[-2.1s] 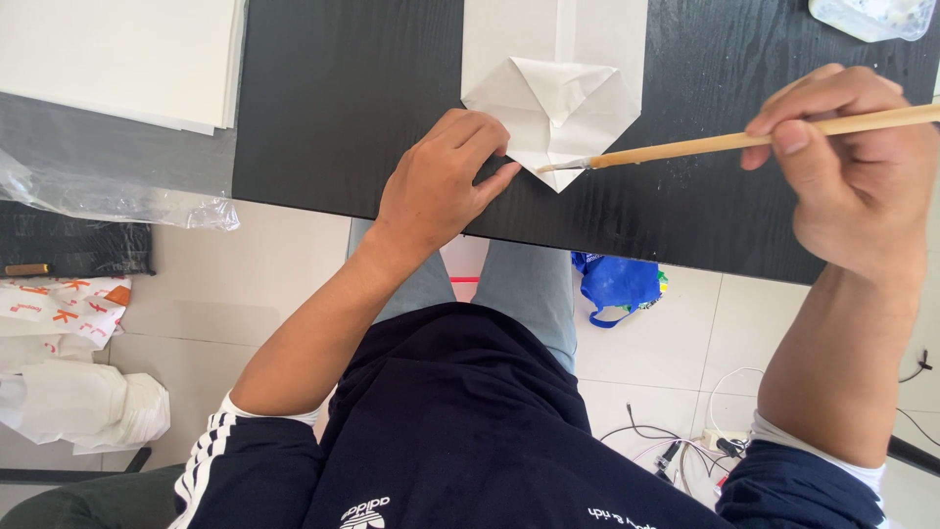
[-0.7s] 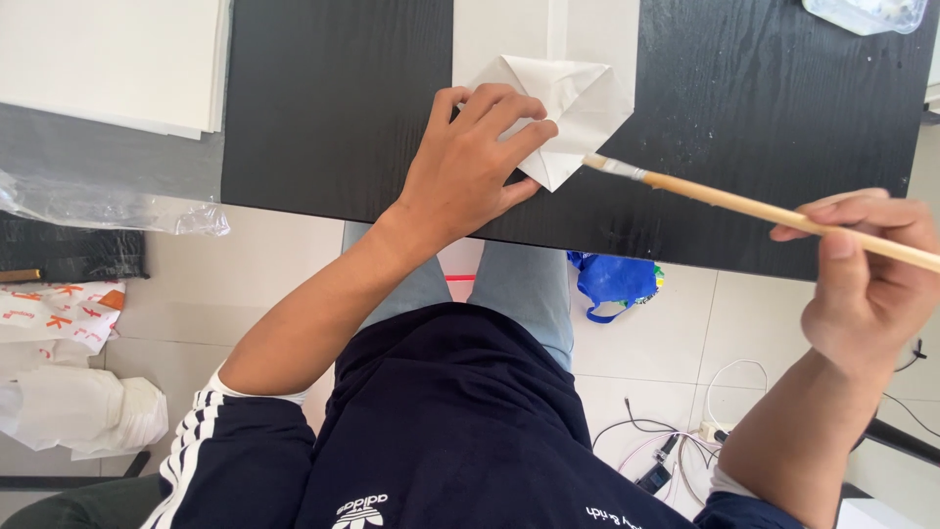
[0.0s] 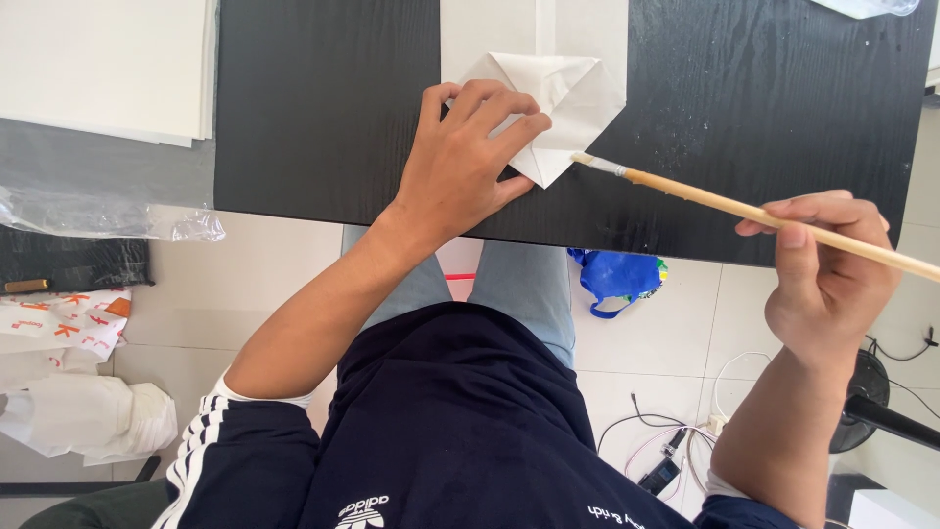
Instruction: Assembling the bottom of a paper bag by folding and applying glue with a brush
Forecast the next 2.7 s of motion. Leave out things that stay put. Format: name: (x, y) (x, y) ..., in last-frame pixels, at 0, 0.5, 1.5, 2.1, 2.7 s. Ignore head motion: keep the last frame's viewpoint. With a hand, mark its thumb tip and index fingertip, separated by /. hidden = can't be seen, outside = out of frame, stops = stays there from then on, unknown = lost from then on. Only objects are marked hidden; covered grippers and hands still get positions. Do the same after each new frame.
wooden-handled glue brush: (756, 215) (748, 233) (755, 173) (718, 152) (746, 132)
left hand: (531, 161)/(539, 126) (532, 162)/(539, 128) (518, 159)/(526, 125) (513, 152)/(506, 120) (508, 151)/(507, 120)
right hand: (789, 219)/(781, 216) (777, 233)/(768, 227) (809, 168)/(801, 171) (734, 140)/(723, 144) (807, 119)/(785, 132)

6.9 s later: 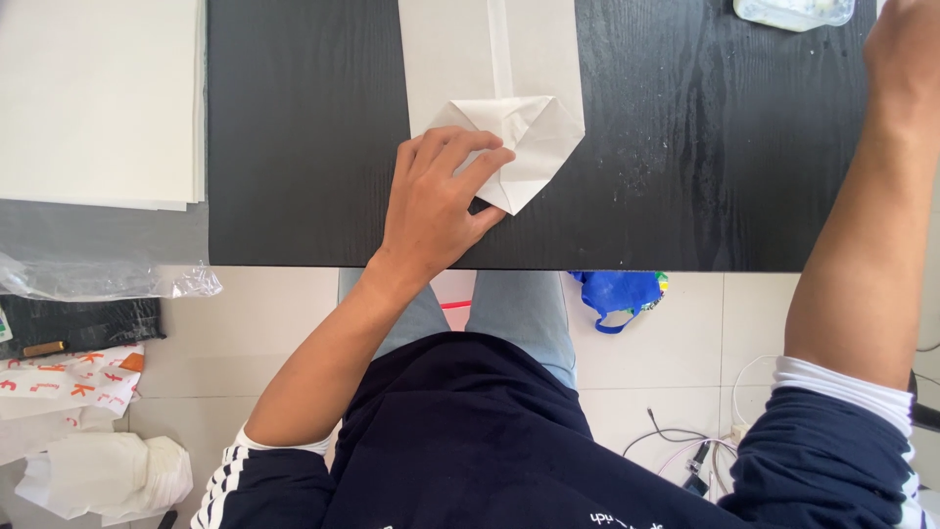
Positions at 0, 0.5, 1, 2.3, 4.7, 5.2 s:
wooden-handled glue brush: hidden hidden (757, 116) (708, 228) hidden (708, 217)
white folded paper bag: (495, 91) (492, 91) (492, 104) (493, 118) stops

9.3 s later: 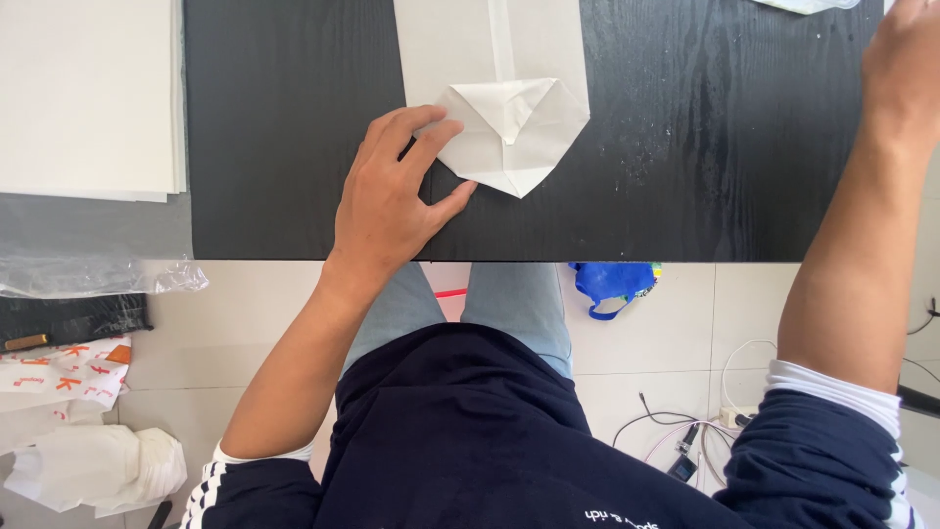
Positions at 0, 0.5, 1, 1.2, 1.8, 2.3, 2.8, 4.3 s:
wooden-handled glue brush: hidden hidden (671, 81) (650, 104) (648, 122) (634, 107) (643, 117) (648, 112)
left hand: (465, 182)/(460, 128) (466, 185)/(459, 132) (464, 177)/(448, 115) stops

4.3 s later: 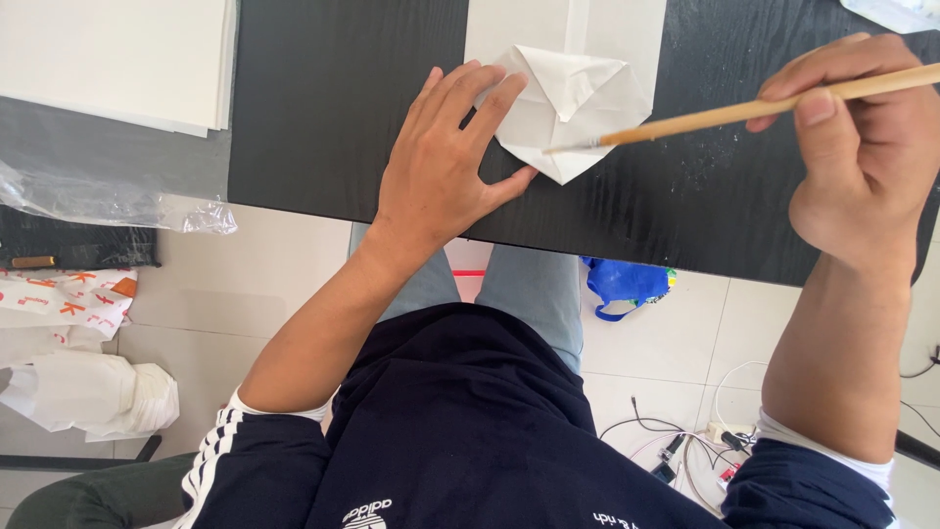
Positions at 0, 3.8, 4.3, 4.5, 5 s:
wooden-handled glue brush: (746, 110) hidden hidden hidden (764, 146)
left hand: (532, 164)/(518, 80) (531, 159)/(526, 77) (530, 158)/(525, 78) (527, 161)/(522, 80) (556, 169)/(540, 86)

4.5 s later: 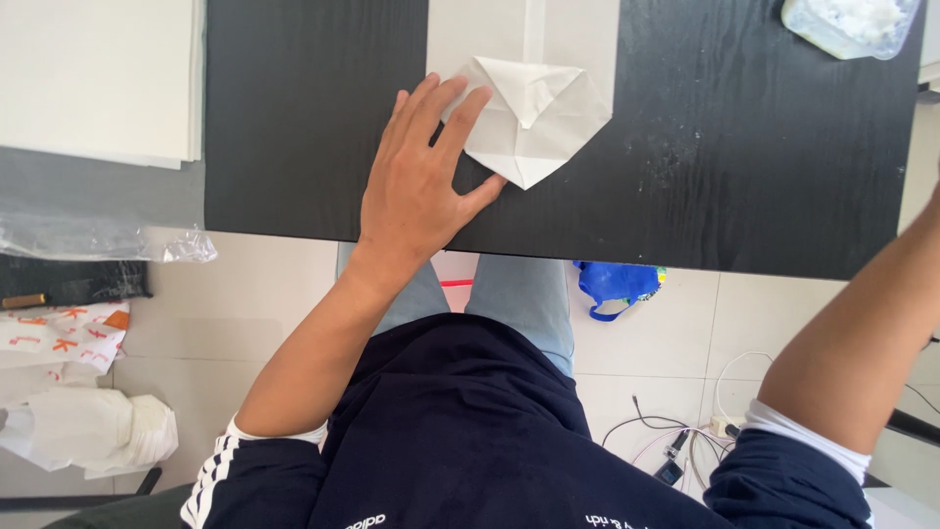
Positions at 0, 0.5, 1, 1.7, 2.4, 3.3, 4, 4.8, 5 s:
wooden-handled glue brush: hidden (702, 145) (694, 149) (687, 166) (680, 156) outside (890, 76) stops
left hand: (498, 170)/(485, 94) (526, 177)/(501, 100) (525, 178)/(501, 100) (524, 177)/(502, 100) (520, 176)/(501, 99) (519, 178)/(512, 65) (528, 150)/(498, 64) (517, 129)/(496, 69) (506, 126)/(496, 69)

